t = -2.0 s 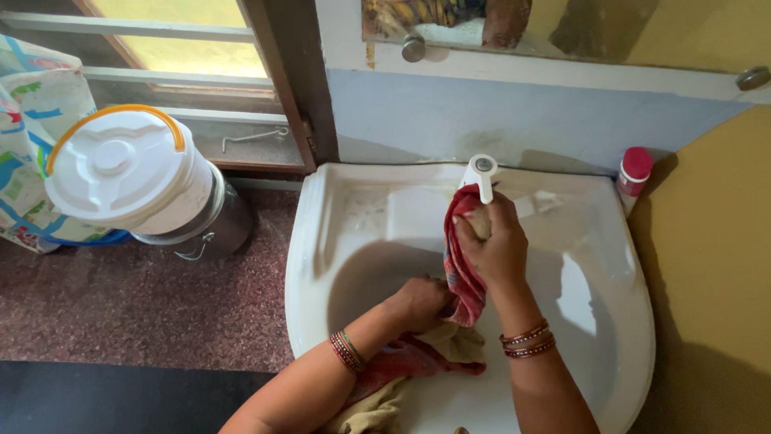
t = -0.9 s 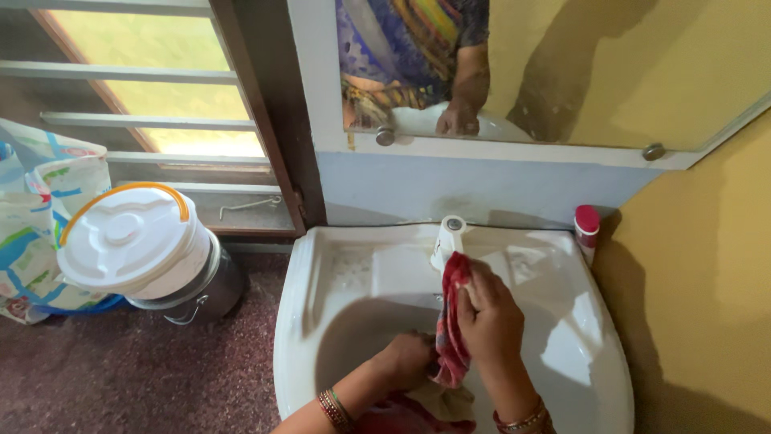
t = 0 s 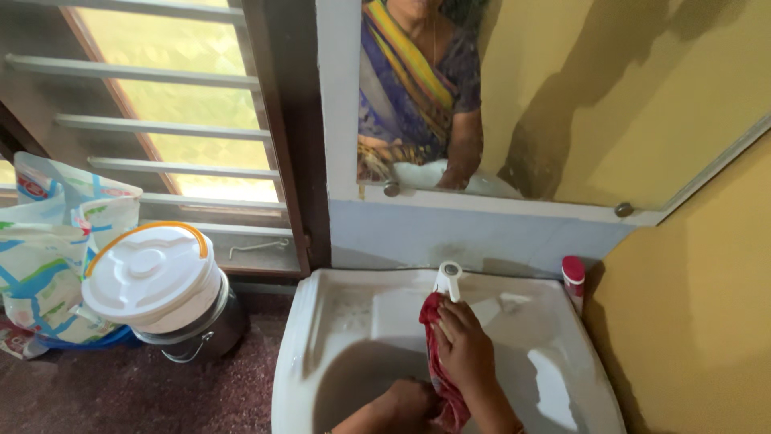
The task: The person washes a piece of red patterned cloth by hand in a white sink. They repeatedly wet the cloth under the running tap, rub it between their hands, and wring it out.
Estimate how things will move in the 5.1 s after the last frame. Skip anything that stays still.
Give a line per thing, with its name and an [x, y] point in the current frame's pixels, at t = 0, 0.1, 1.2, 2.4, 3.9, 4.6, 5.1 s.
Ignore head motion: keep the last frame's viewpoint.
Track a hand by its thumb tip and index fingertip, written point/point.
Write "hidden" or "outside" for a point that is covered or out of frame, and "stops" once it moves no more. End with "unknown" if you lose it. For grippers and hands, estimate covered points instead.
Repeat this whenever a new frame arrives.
red and beige patterned cloth: [449, 404] [446, 405] [445, 400] [450, 404] [451, 385] [458, 392] [451, 394]
left hand: [435, 427]/[427, 415] [434, 425]/[428, 415] [423, 416]/[423, 407] [430, 421]/[434, 406] [438, 409]/[445, 380] [438, 411]/[443, 389] [434, 412]/[440, 387]
right hand: [435, 324]/[440, 308] [434, 328]/[440, 311] [438, 324]/[454, 291] [457, 323]/[458, 302] [461, 257]/[460, 255] [491, 279]/[490, 271] [443, 296]/[446, 292]

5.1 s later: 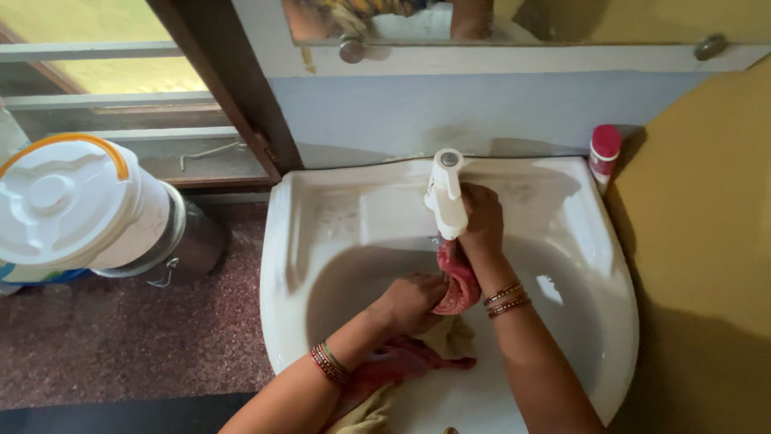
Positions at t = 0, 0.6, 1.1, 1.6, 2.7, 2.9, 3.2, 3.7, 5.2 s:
red and beige patterned cloth: [458, 299] [451, 314] [462, 297] [464, 299] [460, 310] [457, 306] [451, 307] [457, 311] [445, 319]
right hand: [444, 196]/[447, 191] [437, 254]/[424, 238] [534, 215]/[538, 200] [492, 196]/[485, 185] [486, 226]/[463, 215] [494, 233]/[469, 212] [446, 248]/[441, 219] [455, 244]/[466, 234] [436, 276]/[437, 253]

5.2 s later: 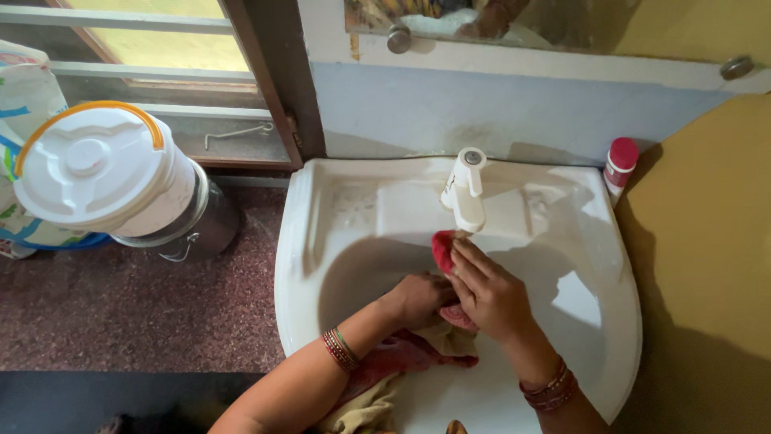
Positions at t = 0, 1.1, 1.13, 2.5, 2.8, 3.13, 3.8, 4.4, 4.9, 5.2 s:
red and beige patterned cloth: [455, 317] [447, 335] [447, 334] [467, 309] [466, 308] [464, 305] [442, 341] [430, 345] [458, 311] [470, 310]
left hand: [451, 316]/[459, 297] [449, 314]/[447, 300] [450, 316]/[448, 303] [448, 320]/[450, 306] [446, 319]/[454, 303] [449, 318]/[452, 306] [453, 318]/[453, 306] [448, 321]/[450, 306] [440, 320]/[442, 305] [450, 328]/[463, 301]
right hand: [452, 272]/[454, 250] [426, 221]/[429, 205] [425, 225]/[426, 208] [473, 209]/[468, 202] [491, 196]/[480, 188] [485, 198]/[481, 188] [425, 245]/[425, 220] [417, 214]/[425, 196] [471, 268]/[476, 246] [530, 237]/[537, 221]

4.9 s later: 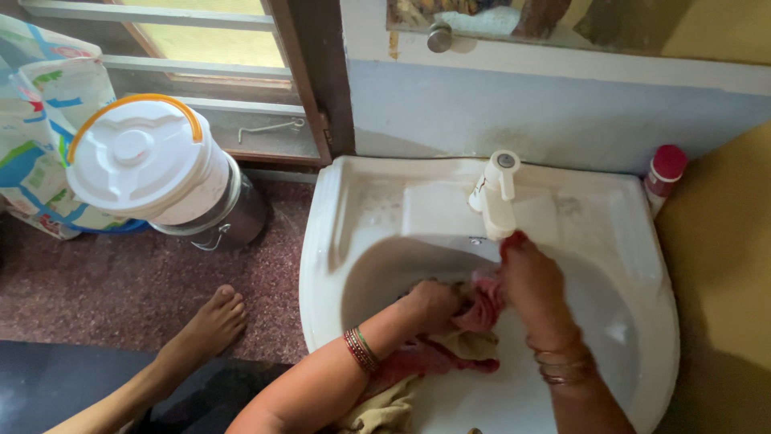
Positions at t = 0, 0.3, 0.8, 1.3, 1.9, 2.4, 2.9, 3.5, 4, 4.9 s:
red and beige patterned cloth: [477, 316] [490, 316] [488, 317] [489, 332] [484, 304] [479, 300] [483, 302] [482, 295] [482, 292] [486, 312]
left hand: [457, 323]/[459, 309] [469, 332]/[483, 306] [469, 330]/[476, 311] [475, 364]/[475, 324] [490, 329]/[489, 309] [489, 319]/[481, 306] [483, 326]/[480, 309] [478, 315]/[480, 261] [476, 315]/[482, 263] [475, 327]/[479, 301]
right hand: [493, 273]/[500, 251] [559, 245]/[567, 230] [486, 231]/[487, 209] [548, 297]/[537, 280] [548, 177]/[553, 160] [497, 174]/[495, 155] [498, 190]/[508, 175] [523, 169]/[507, 156] [521, 167]/[511, 159] [500, 227]/[497, 211]

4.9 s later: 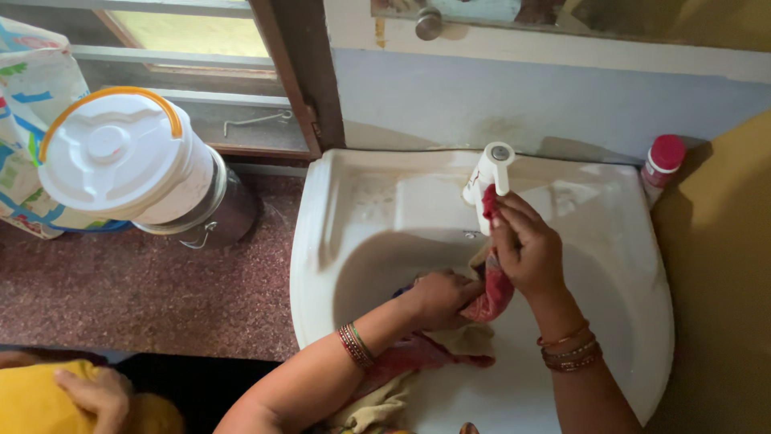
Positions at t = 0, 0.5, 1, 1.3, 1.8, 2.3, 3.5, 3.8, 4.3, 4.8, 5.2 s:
red and beige patterned cloth: [484, 306] [461, 336] [474, 311] [481, 311] [483, 310] [483, 309] [482, 309] [487, 304] [472, 321] [487, 306] [480, 305]
left hand: [473, 321]/[478, 294] [469, 314]/[471, 297] [461, 317]/[481, 296] [465, 323]/[475, 303] [467, 319]/[479, 297] [463, 318]/[476, 303] [464, 319]/[480, 300] [467, 316]/[485, 295] [472, 327]/[470, 319] [472, 316]/[491, 289] [467, 312]/[482, 285]
right hand: [500, 221]/[497, 204] [471, 274]/[469, 253] [477, 239]/[502, 214] [493, 239]/[486, 221] [485, 233]/[490, 228] [496, 236]/[485, 219] [498, 233]/[483, 223] [599, 221]/[592, 202] [464, 266]/[473, 256] [543, 230]/[577, 210] [484, 228]/[493, 199]

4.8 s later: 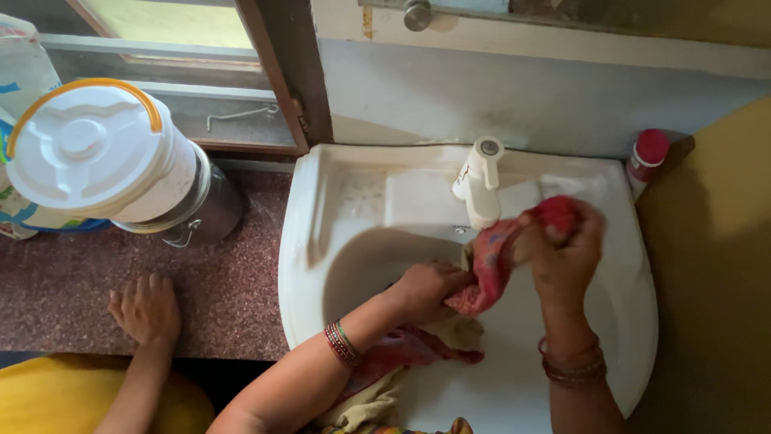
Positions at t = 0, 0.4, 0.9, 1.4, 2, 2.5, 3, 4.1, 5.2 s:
red and beige patterned cloth: [472, 299] [466, 299] [464, 296] [464, 282] [468, 283] [473, 292] [462, 289] [467, 293] [473, 309]
left hand: [459, 310]/[476, 283] [454, 306]/[468, 279] [455, 308]/[468, 272] [463, 292]/[461, 266] [463, 294]/[460, 269] [466, 302]/[470, 279] [462, 300]/[468, 269] [463, 305]/[468, 279] [454, 319]/[459, 300]
right hand: [524, 222]/[557, 201] [467, 222]/[475, 192] [502, 228]/[511, 201] [482, 138]/[490, 132] [510, 144]/[504, 149] [481, 196]/[483, 184] [465, 172]/[473, 176] [485, 217]/[492, 194] [510, 225]/[516, 212]

